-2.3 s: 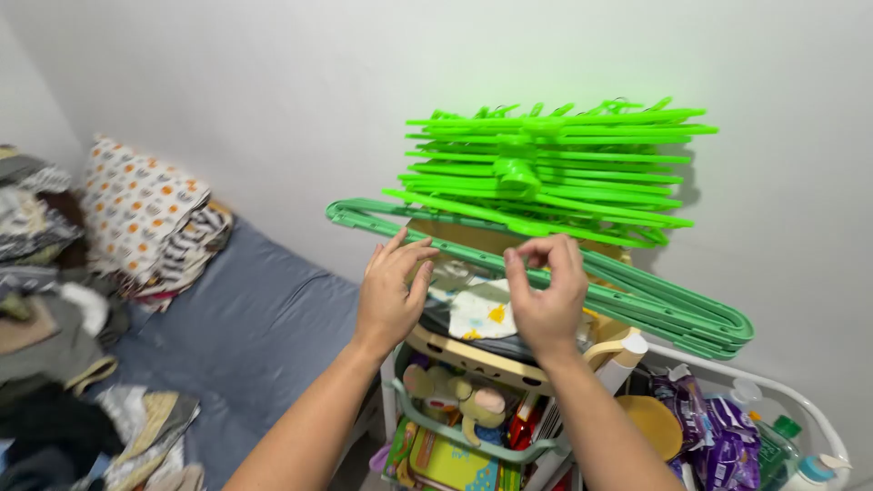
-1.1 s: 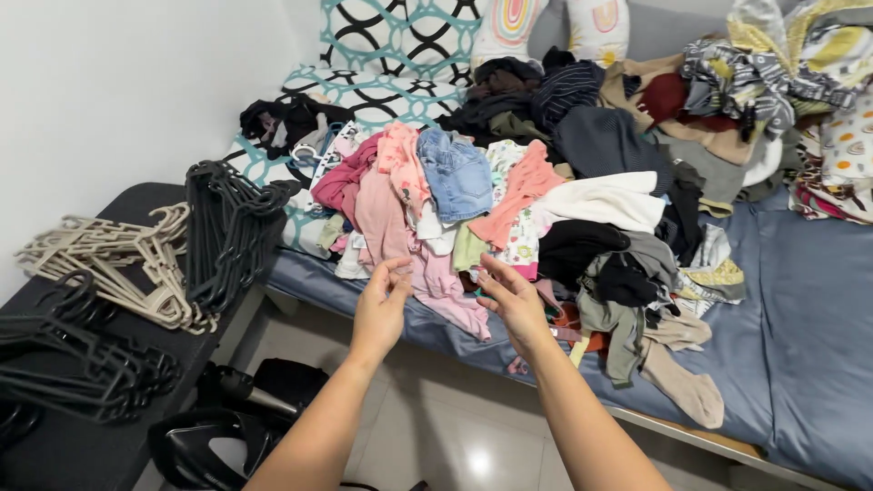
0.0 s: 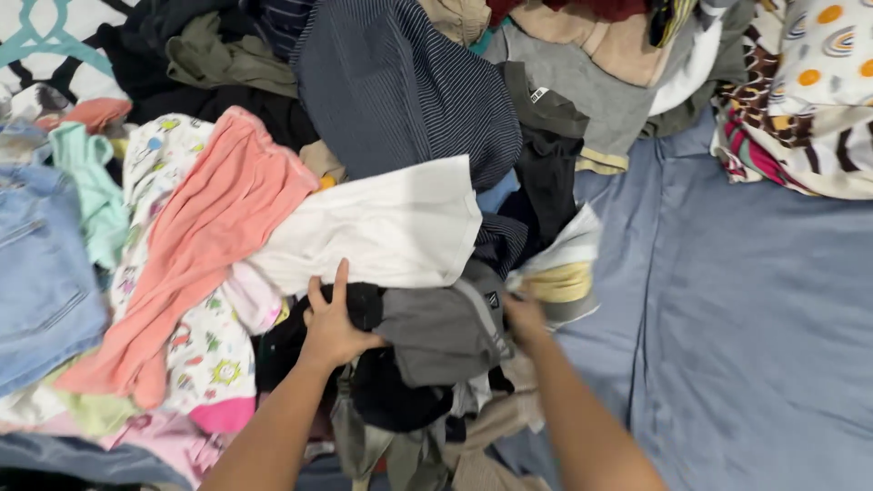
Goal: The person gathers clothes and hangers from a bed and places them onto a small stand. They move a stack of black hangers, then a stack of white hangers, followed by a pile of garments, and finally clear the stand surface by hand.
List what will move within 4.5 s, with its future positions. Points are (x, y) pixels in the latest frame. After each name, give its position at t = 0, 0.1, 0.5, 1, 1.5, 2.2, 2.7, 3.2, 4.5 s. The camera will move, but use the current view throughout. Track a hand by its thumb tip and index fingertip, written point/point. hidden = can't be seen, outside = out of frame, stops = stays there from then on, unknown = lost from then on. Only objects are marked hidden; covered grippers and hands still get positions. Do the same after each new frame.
gray and black clothes bundle: (416, 348) (416, 351) (508, 331) (415, 359) stops
pink and denim clothes pile: (102, 273) (102, 273) (102, 273) (102, 273) (93, 277) (174, 281) (221, 257) (256, 253) (121, 290)
white garment: (382, 225) (382, 225) (382, 225) (388, 244) (373, 234) (424, 246) stops
left hand: (383, 346)/(339, 261) (387, 332)/(363, 259) (476, 300)/(450, 246) (307, 308)/(296, 258) outside (16, 267)/outside (122, 238)/(135, 218) (89, 239)/(90, 201) outside
right hand: (482, 290)/(509, 266) (460, 290)/(481, 263) (544, 287)/(555, 257) (446, 206)/(459, 154) (277, 216)/(305, 183) (240, 236)/(269, 204) (226, 219)/(257, 195) (309, 205)/(359, 182) outside

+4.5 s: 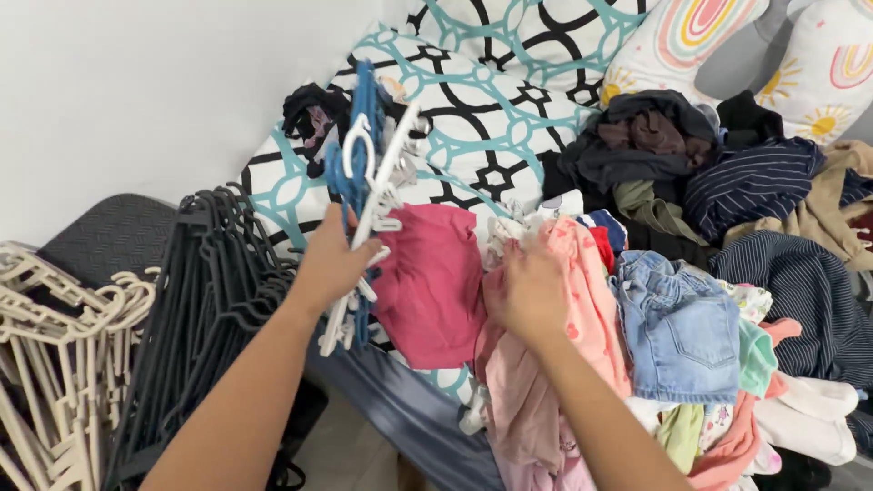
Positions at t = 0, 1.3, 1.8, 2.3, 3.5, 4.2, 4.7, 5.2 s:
blue and white clip hangers: (366, 211) (496, 389) outside outside hidden hidden hidden hidden
pink and denim clothes pile: (600, 341) (686, 454) stops
left hand: (379, 246)/(349, 232) (461, 435)/(451, 383) outside outside unknown
right hand: (492, 279)/(508, 242) (576, 410)/(588, 402) outside outside unknown

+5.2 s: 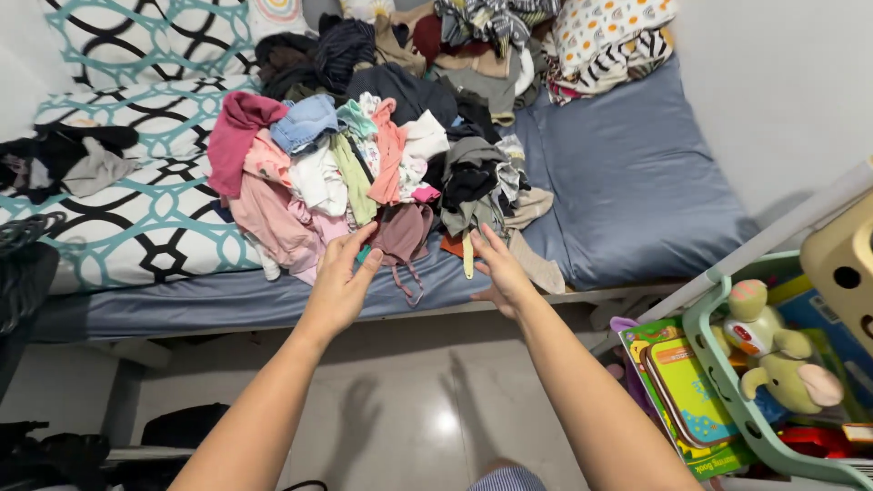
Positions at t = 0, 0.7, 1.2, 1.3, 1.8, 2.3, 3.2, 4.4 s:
left hand: (378, 254)/(372, 226) (458, 179)/(444, 175) (444, 175)/(444, 176) (429, 168)/(431, 170) (206, 293)/(225, 293) outside outside outside
right hand: (477, 236)/(484, 226) (507, 185)/(510, 198) (489, 174)/(510, 167) (476, 162)/(501, 141) (258, 262)/(249, 261) (86, 366)/(113, 353) outside outside

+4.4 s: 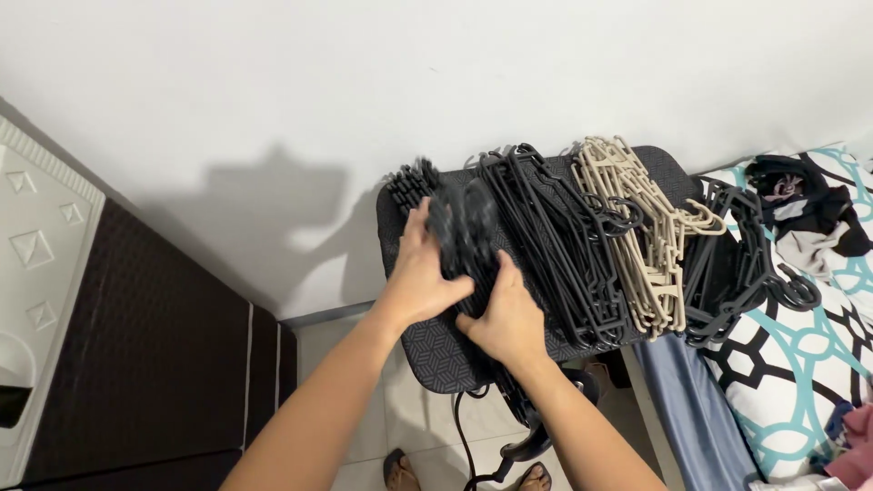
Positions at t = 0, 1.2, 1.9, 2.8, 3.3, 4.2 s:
stack of glossy black hangers: (464, 273) (472, 286) (478, 286) (474, 293) (429, 293) (433, 298)
stack of thin black hangers: (557, 245) (544, 253) (533, 251) (529, 261) (514, 261) (487, 263)
left hand: (470, 277)/(454, 211) (480, 270)/(496, 205) (486, 265)/(496, 197) (484, 262)/(491, 204) (457, 247)/(466, 198) (433, 247)/(435, 185)
right hand: (460, 318)/(506, 250) (561, 273)/(559, 277) (552, 257)/(544, 265) (550, 268)/(539, 276) (543, 278)/(530, 279) (463, 285)/(490, 247)

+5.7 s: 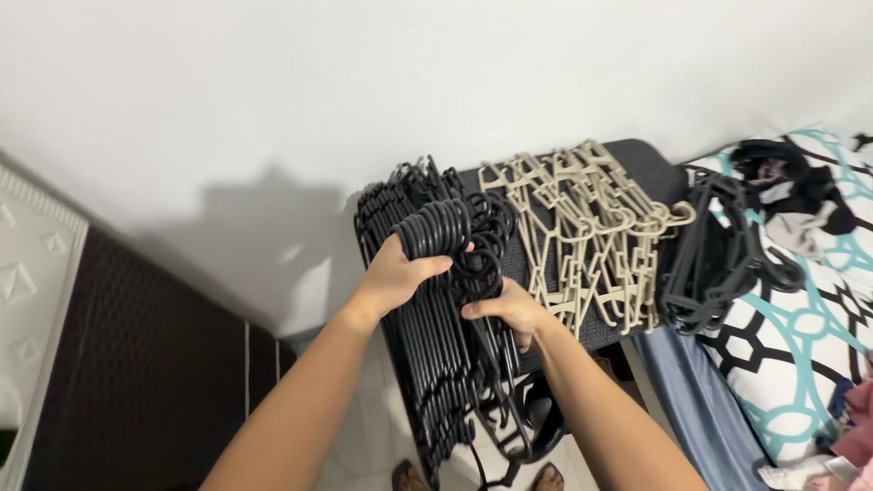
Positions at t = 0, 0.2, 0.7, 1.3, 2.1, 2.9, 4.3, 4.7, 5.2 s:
stack of glossy black hangers: (420, 314) (446, 319) outside hidden outside outside stops
stack of thin black hangers: (484, 293) (522, 313) outside hidden outside outside outside outside outside
left hand: (447, 262)/(461, 241) (478, 251)/(497, 231) outside unknown
right hand: (468, 313)/(463, 287) (505, 319)/(495, 285) outside unknown

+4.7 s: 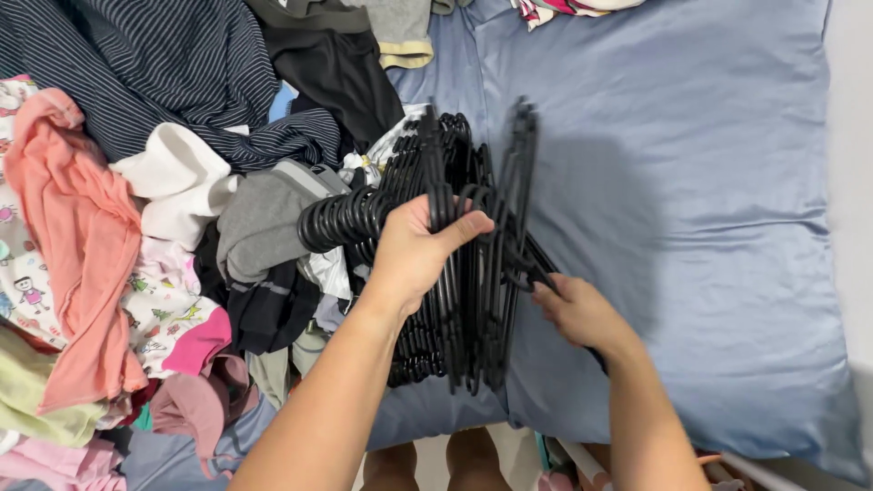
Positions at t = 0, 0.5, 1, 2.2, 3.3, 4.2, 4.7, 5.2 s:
stack of thin black hangers: (484, 252) (464, 240) (453, 235) (530, 261) (530, 261) (530, 261) (530, 261) hidden
left hand: (482, 219)/(480, 215) (394, 161)/(401, 157) (416, 184)/(424, 169) (323, 423)/(330, 392) outside outside outside (154, 488)/outside
right hand: (535, 287)/(541, 307) (630, 277)/(633, 300) (489, 264)/(503, 241) (421, 354)/(428, 351) outside outside outside outside

